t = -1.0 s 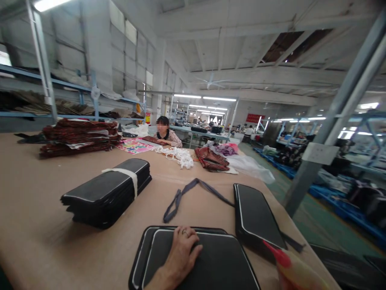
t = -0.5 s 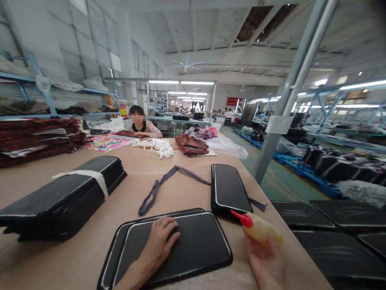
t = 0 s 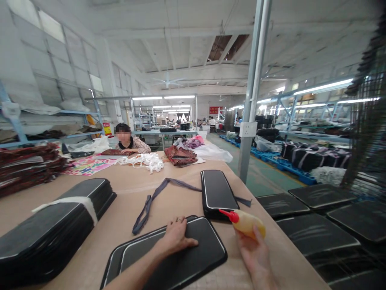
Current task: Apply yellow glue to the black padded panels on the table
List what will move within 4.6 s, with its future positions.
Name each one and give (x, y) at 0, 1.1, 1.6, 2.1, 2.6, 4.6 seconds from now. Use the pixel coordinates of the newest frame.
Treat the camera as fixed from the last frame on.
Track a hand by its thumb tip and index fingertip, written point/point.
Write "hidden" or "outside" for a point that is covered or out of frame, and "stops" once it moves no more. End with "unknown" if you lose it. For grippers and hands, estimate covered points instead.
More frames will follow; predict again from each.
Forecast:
yellow glue bottle with red nozzle: (247, 223) (244, 226) (242, 232) (256, 237) (231, 276) (238, 278)
black padded panel with white trim: (175, 255) (131, 264) (131, 280) outside outside outside
left hand: (197, 243)/(189, 220) outside outside/(184, 289) (176, 287)/(179, 279) outside outside
right hand: (253, 223)/(250, 218) (251, 228)/(249, 222) (247, 230)/(245, 224) (261, 242)/(259, 223) outside/(234, 237) outside/(235, 275)

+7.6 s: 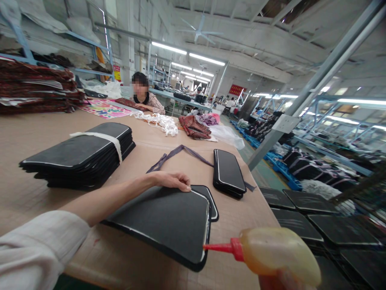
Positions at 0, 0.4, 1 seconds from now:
black padded panel with white trim: (166, 219) (170, 208) (182, 213)
left hand: (192, 192)/(187, 193) (197, 177)/(189, 180) (180, 182)/(179, 185)

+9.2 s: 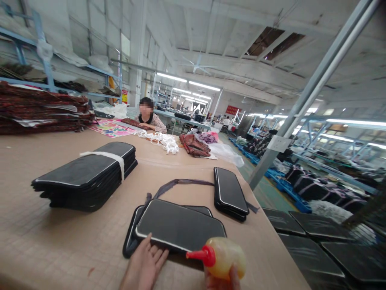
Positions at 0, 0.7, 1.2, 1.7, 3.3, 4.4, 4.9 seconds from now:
yellow glue bottle with red nozzle: (223, 258) (260, 269) (285, 278) (312, 282) (325, 277) (284, 260) (296, 276)
black padded panel with white trim: (180, 227) (181, 231) (188, 230) (189, 225) (153, 244) (150, 246) (149, 241)
left hand: (155, 235)/(159, 228) (207, 226)/(203, 208) (205, 229)/(207, 208) (211, 207)/(212, 204) (173, 211)/(190, 206) (169, 213)/(186, 210) (168, 209)/(184, 205)

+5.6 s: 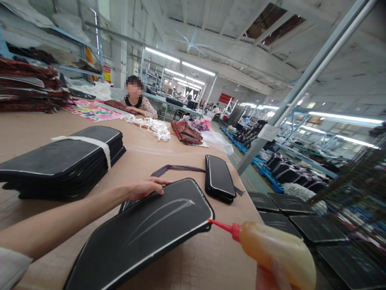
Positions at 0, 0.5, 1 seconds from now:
yellow glue bottle with red nozzle: (276, 251) (264, 246) (249, 239)
right hand: (270, 254)/(288, 249) (254, 254)/(265, 249) (256, 245)/(258, 231)

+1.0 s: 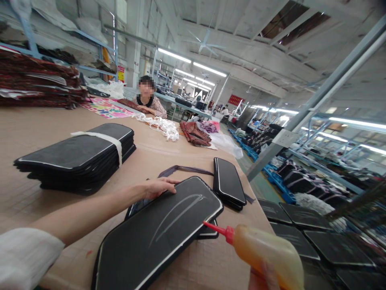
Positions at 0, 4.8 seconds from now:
yellow glue bottle with red nozzle: (265, 254) (253, 240)
black padded panel with white trim: (163, 230) (175, 206)
left hand: (178, 194)/(183, 184) (170, 177)/(173, 172)
right hand: (274, 263)/(276, 246) (246, 242)/(247, 228)

